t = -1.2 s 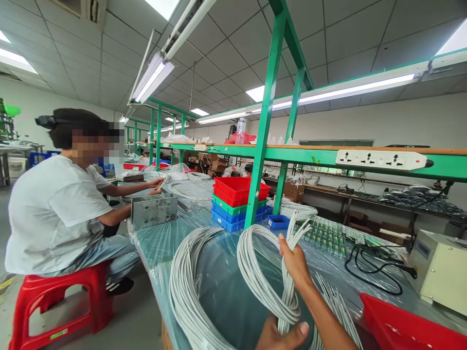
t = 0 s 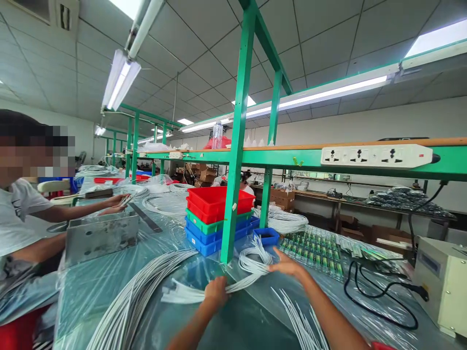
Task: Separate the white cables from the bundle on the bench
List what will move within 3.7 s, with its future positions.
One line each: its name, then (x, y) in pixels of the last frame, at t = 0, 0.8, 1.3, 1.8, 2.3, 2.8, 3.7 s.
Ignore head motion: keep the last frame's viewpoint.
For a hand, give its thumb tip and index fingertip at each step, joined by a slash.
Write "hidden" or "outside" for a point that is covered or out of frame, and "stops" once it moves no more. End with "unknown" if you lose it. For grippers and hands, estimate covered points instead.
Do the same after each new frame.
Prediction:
small coiled bundle of white cables: (239, 272) (236, 270) (240, 265) (243, 265) (245, 265) (249, 265) (251, 262)
left hand: (230, 288)/(227, 282) (236, 287)/(233, 279) (262, 267)/(260, 258) (258, 263)/(255, 257) (262, 264)/(260, 258) (262, 247)/(259, 246) (256, 235)/(253, 233)
right hand: (270, 250)/(270, 245) (257, 267)/(256, 267) (261, 263)/(261, 264) (262, 261)/(262, 263) (259, 263)/(258, 265) (262, 263)/(264, 258) (262, 272)/(261, 258)

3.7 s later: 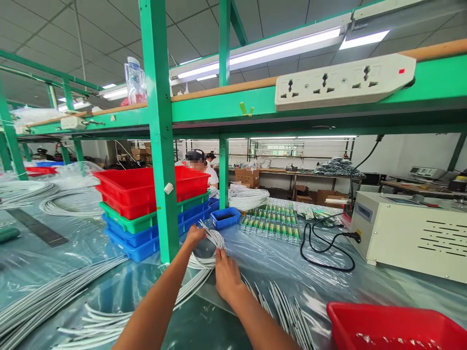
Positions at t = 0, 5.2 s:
small coiled bundle of white cables: (202, 261) (204, 321)
left hand: (209, 225)/(207, 224) outside

